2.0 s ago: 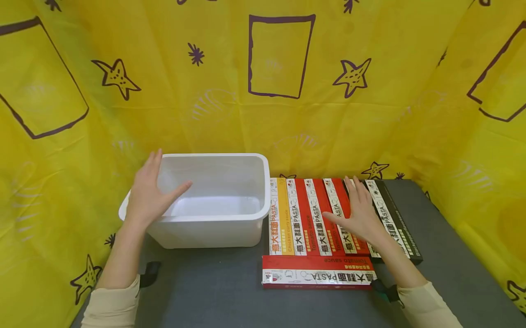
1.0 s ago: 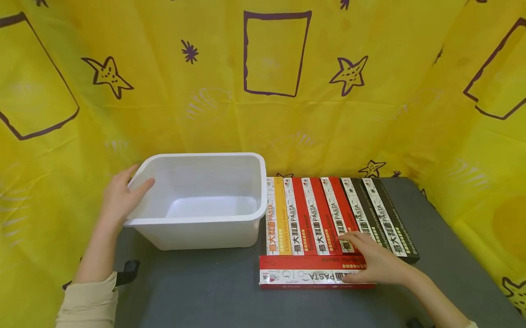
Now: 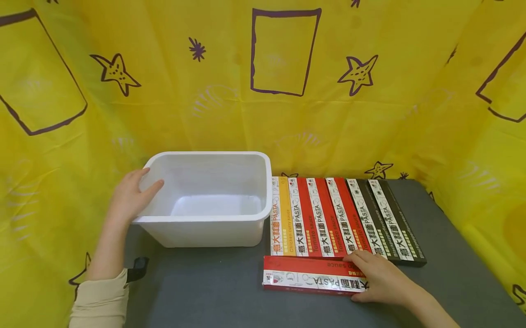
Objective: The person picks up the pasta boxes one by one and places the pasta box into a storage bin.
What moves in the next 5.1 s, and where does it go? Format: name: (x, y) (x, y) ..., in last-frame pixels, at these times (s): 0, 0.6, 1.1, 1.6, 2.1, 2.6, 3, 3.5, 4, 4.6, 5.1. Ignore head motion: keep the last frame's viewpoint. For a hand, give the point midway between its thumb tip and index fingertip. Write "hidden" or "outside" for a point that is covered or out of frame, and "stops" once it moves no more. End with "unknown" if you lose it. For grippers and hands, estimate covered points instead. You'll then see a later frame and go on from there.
red pasta box: (319, 275) (312, 276) (297, 243) (270, 206) (245, 193) (223, 198) (213, 200) (221, 214) stops
right hand: (344, 282) (338, 280) (331, 252) (306, 215) (280, 194) (251, 190) (233, 192) (217, 186) (248, 180) (296, 200) (320, 218)

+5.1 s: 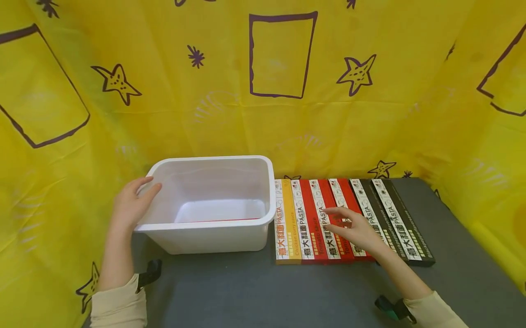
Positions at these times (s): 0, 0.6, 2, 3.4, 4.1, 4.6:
right hand: (323, 220) (348, 224) (407, 231) (412, 232) (415, 234) (420, 230)

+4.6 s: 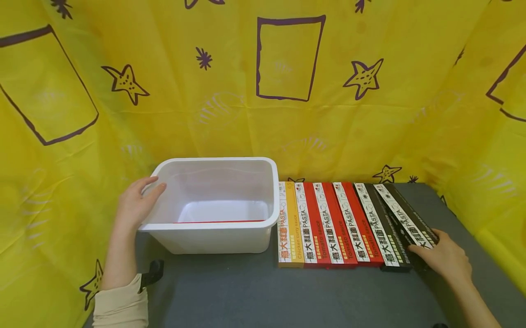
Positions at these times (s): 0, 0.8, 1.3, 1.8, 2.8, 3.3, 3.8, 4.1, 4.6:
black pasta box: (408, 217) (405, 209) (384, 199) (352, 188) (295, 186) (267, 184) (244, 189) (239, 192) (235, 202)
right hand: (425, 236) (425, 228) (403, 217) (372, 207) (319, 200) (294, 193) (267, 189) (255, 189) (243, 199)

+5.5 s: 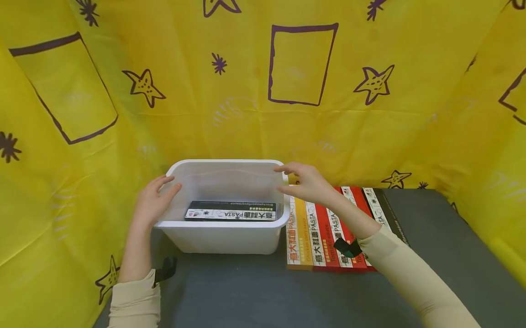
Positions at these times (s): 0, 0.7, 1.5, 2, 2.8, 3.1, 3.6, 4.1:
right hand: (272, 180) (314, 198) (345, 220) (354, 227) (373, 234) (385, 236) (397, 248) (395, 253)

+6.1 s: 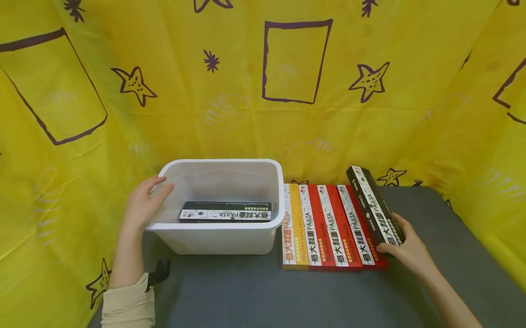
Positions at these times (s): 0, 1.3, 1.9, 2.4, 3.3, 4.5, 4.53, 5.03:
black pasta box: (376, 207) (329, 192) (295, 187) (275, 191) (247, 197) (220, 218) stops
right hand: (386, 230) (342, 212) (316, 203) (300, 201) (268, 192) (236, 194) (238, 194) (271, 187)

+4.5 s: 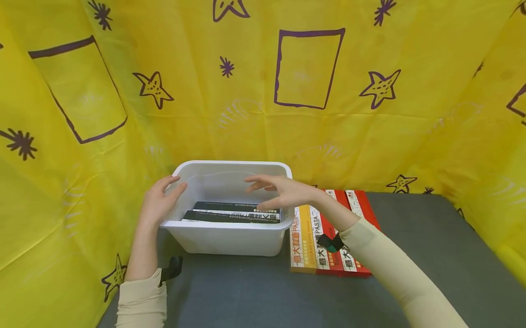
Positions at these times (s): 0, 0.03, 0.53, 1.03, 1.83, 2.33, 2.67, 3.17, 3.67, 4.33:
red pasta box: (363, 210) (363, 210) (363, 210) (363, 210) (363, 210) (363, 210) (363, 210) (374, 225) stops
right hand: (248, 194) (249, 194) (282, 188) (316, 200) (344, 227) (365, 237) (376, 242) (378, 247) stops

